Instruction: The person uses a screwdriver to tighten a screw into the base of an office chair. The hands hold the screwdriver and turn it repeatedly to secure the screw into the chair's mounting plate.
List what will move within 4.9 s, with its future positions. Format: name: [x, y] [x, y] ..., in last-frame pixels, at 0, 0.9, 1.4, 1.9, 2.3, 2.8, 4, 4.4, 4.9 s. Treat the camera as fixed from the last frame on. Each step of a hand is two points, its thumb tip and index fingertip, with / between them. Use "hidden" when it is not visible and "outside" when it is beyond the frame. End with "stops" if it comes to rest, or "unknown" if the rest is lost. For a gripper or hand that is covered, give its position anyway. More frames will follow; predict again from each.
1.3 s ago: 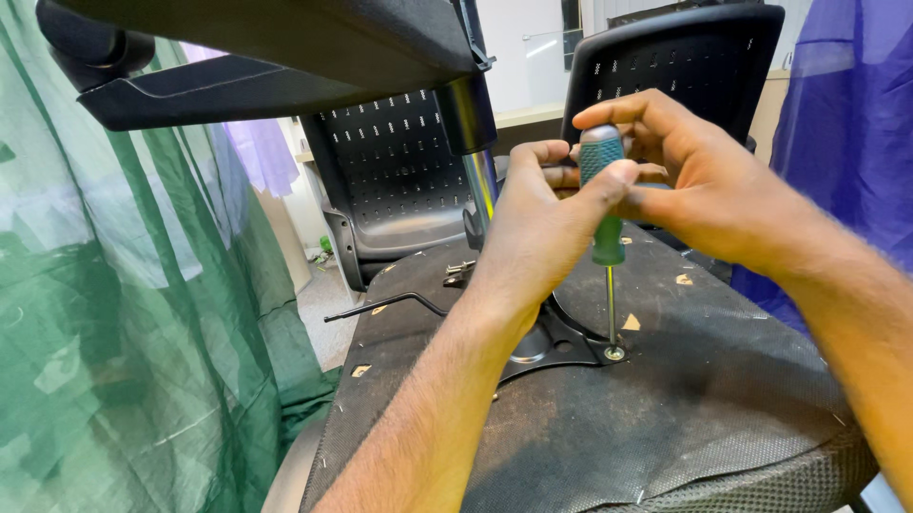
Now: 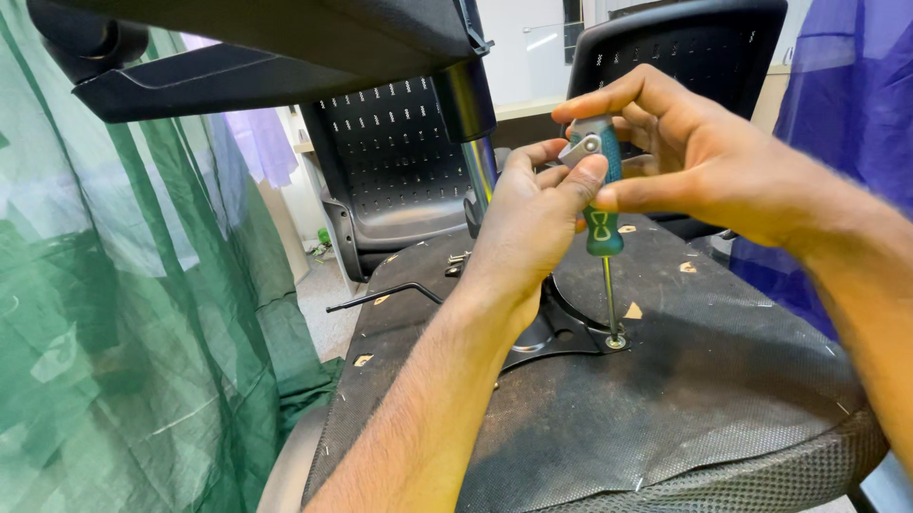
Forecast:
left hand: [597, 152]/[568, 143] [609, 156]/[552, 151] [636, 154]/[552, 146] [601, 160]/[606, 154] [626, 147]/[570, 146] [603, 156]/[551, 134] [640, 168]/[556, 126] [608, 165]/[599, 156] [624, 169]/[590, 136]
right hand: [598, 207]/[565, 118] [607, 212]/[576, 116] [591, 176]/[578, 118] [623, 173]/[580, 113] [583, 202]/[564, 127] [600, 207]/[560, 127] [602, 210]/[579, 119] [616, 197]/[581, 118] [605, 213]/[589, 118]

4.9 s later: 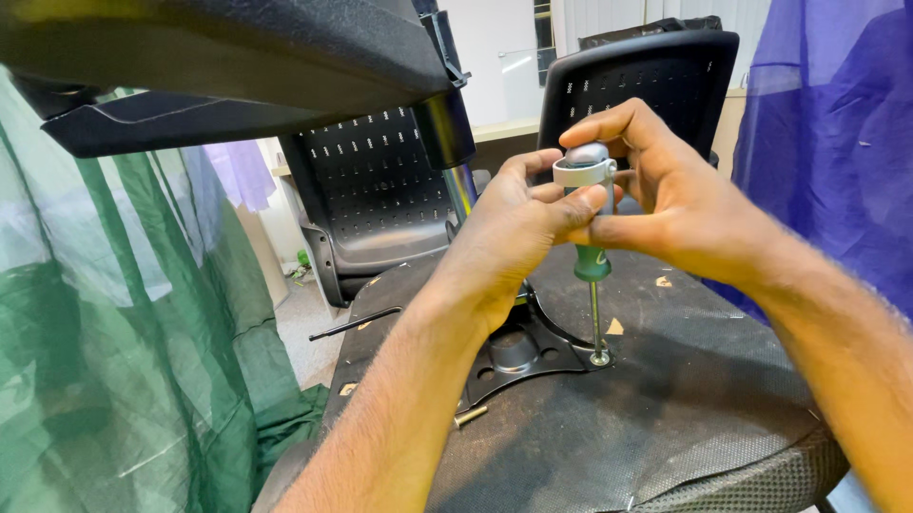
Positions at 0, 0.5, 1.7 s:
left hand: [596, 191]/[564, 159] [583, 190]/[550, 178] [570, 187]/[558, 207]
right hand: [579, 232]/[562, 143] [584, 217]/[567, 146] [621, 187]/[605, 133]

